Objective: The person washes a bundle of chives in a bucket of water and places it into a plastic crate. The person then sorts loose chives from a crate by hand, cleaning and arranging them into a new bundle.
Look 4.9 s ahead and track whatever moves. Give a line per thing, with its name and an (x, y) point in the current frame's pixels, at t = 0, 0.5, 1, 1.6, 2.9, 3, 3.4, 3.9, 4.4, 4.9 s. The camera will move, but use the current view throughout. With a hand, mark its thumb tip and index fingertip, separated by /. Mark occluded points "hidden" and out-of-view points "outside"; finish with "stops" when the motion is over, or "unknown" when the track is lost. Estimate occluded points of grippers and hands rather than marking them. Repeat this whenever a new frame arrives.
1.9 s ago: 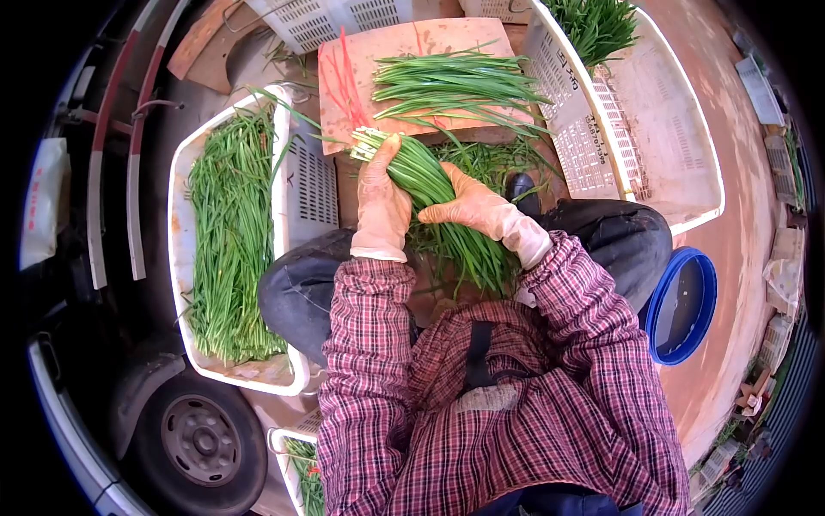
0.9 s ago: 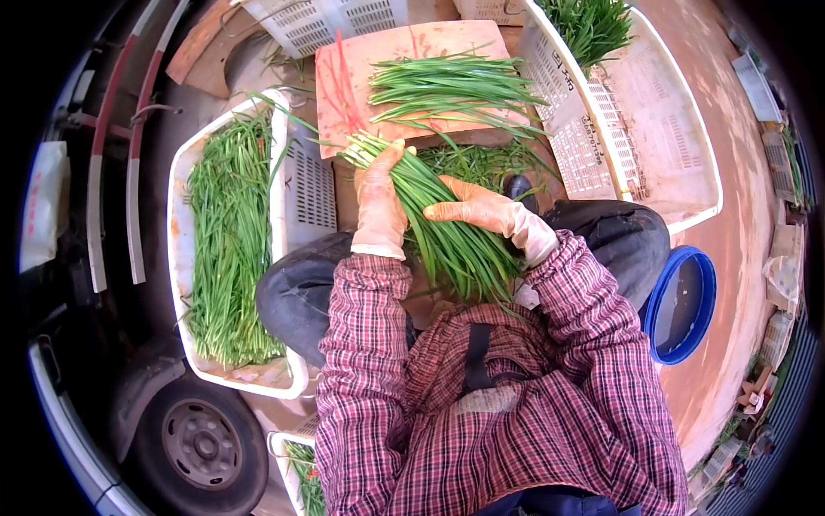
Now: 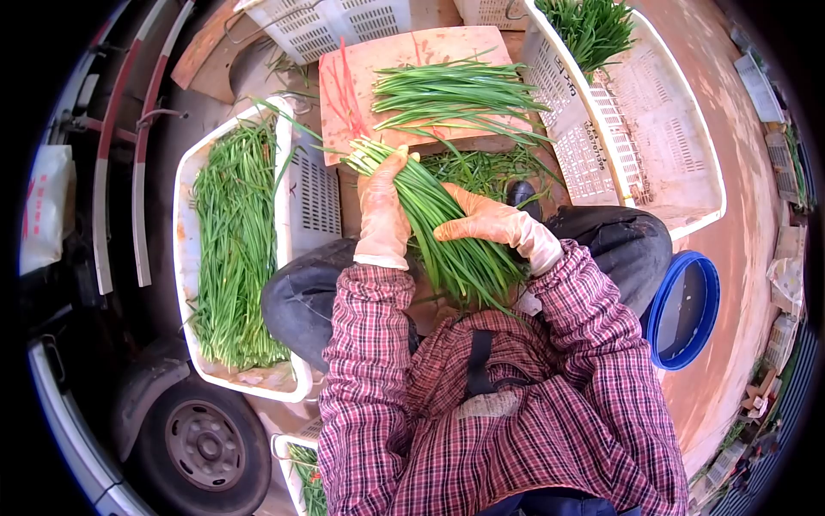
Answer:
bunch of green chives: (436, 214) (433, 210) (433, 208) (432, 208) (426, 212) (427, 213) (428, 213) (423, 200) (439, 200) (452, 172)
left hand: (399, 151)/(401, 147) (398, 149)/(395, 145) (400, 149)/(389, 145) (400, 152)/(399, 150) (394, 156)/(399, 152) (394, 157)/(399, 154) (392, 159)/(396, 153) (393, 155)/(394, 149) (402, 144)/(408, 143) (458, 211)/(454, 199)
right hand: (436, 238)/(422, 192) (430, 236)/(429, 172) (431, 233)/(431, 170) (437, 237)/(428, 172) (436, 245)/(425, 177) (435, 245)/(424, 176) (432, 245)/(430, 173) (422, 233)/(434, 170) (435, 225)/(428, 180) (455, 205)/(456, 146)

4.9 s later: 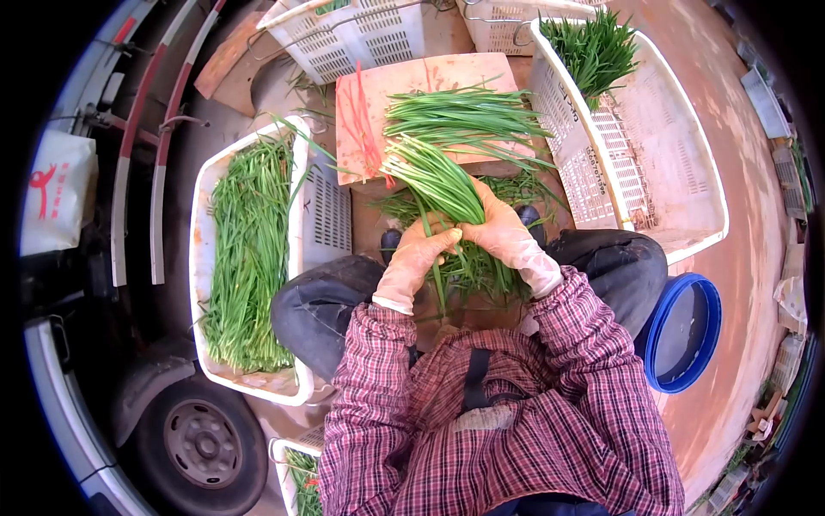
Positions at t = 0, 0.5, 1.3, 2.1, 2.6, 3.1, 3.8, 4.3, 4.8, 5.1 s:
bunch of green chives: (454, 196) (469, 204) (483, 201) (477, 195) (474, 197) (465, 196) (467, 205) (470, 201) (468, 212) (464, 215)
left hand: (459, 233)/(456, 222) (443, 217)/(449, 216) (344, 173)/(366, 174) (488, 253)/(483, 247) (421, 192)/(426, 191) (424, 180)/(411, 174) (427, 188)/(424, 191) (407, 193)/(431, 183) (418, 196)/(422, 191) (367, 181)/(371, 169)
right hand: (455, 227)/(459, 171) (467, 228)/(462, 190) (482, 224)/(473, 205) (474, 220)/(466, 198) (472, 224)/(460, 193) (472, 228)/(468, 181) (469, 233)/(454, 192) (471, 229)/(457, 192) (471, 237)/(455, 203) (472, 240)/(452, 208)

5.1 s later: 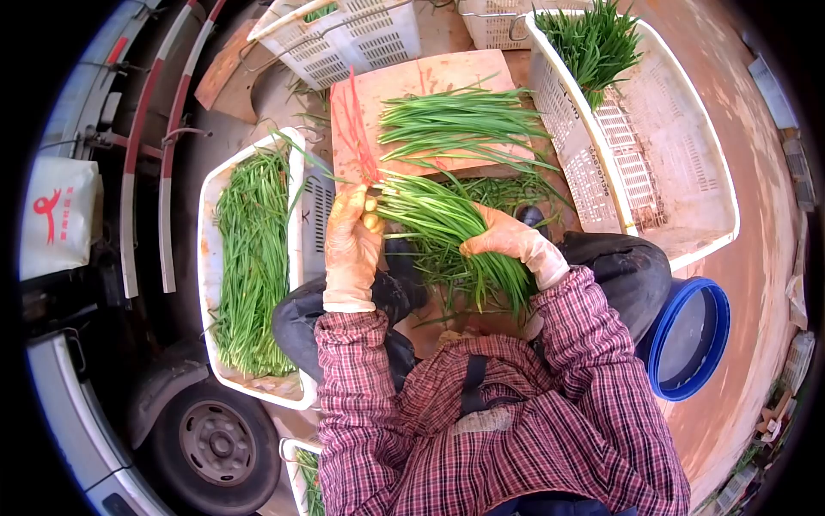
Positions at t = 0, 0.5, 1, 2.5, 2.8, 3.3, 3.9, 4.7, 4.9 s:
bunch of green chives: (458, 224) (461, 220) (459, 225) (468, 208) (452, 212) (436, 240) (425, 259) (411, 255) (422, 260)
left hand: (355, 198)/(359, 185) (369, 219)/(377, 217) (386, 215)/(388, 216) (347, 237)/(353, 238) (437, 235)/(425, 225) (398, 205)/(400, 184) (363, 212)/(370, 186) (371, 216)/(380, 194) (373, 217)/(381, 191)
right hand: (465, 250)/(446, 217) (464, 244)/(451, 210) (463, 246)/(448, 216) (468, 233)/(454, 200) (456, 238)/(446, 204) (432, 264)/(428, 230) (440, 216)/(441, 214) (424, 255)/(430, 238) (426, 247)/(435, 247)

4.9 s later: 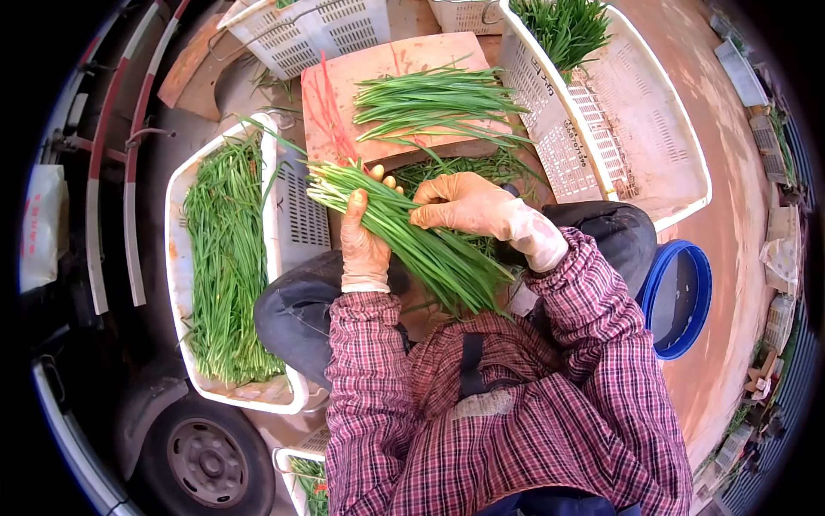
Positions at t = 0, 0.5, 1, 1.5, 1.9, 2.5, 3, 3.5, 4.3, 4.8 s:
left hand: (359, 192)/(363, 167) (364, 190)/(366, 168) (365, 190)/(366, 168) (364, 192)/(371, 169) (369, 201)/(408, 187) (387, 190)/(378, 170) (372, 188)/(370, 179) (372, 193)/(368, 175) (374, 197)/(379, 167) (379, 197)/(385, 173)
right hand: (418, 219)/(426, 220) (417, 229)/(421, 229) (426, 238)/(434, 226) (427, 228)/(438, 234) (411, 181)/(410, 196) (394, 268)/(395, 260) (448, 219)/(443, 231) (472, 226)/(486, 221) (422, 206)/(425, 191) (427, 226)/(421, 185)

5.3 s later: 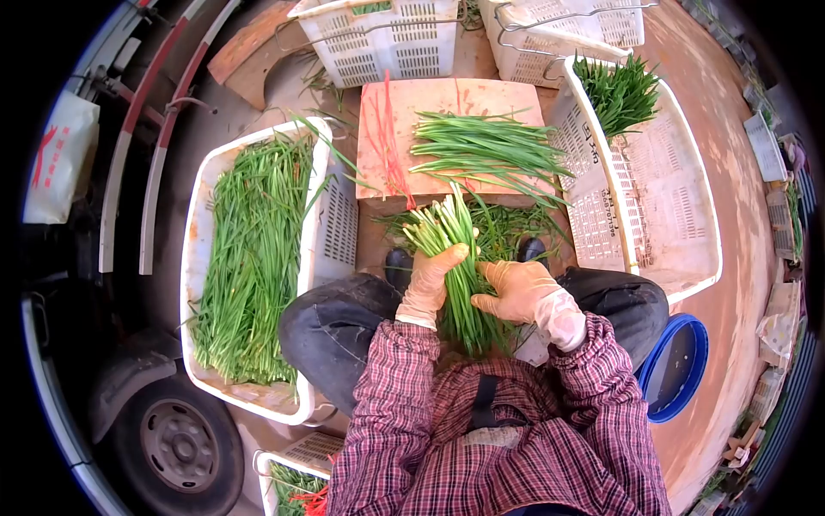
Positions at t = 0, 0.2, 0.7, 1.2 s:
bunch of green chives: (459, 268) (467, 272) (471, 284) (473, 282)
left hand: (464, 248)/(463, 224) (478, 256)/(475, 229) (489, 277)/(492, 243) (490, 279)/(493, 243)
right hand: (480, 293)/(486, 264) (487, 243)/(494, 225) (471, 229)/(469, 231) (486, 210)/(482, 203)

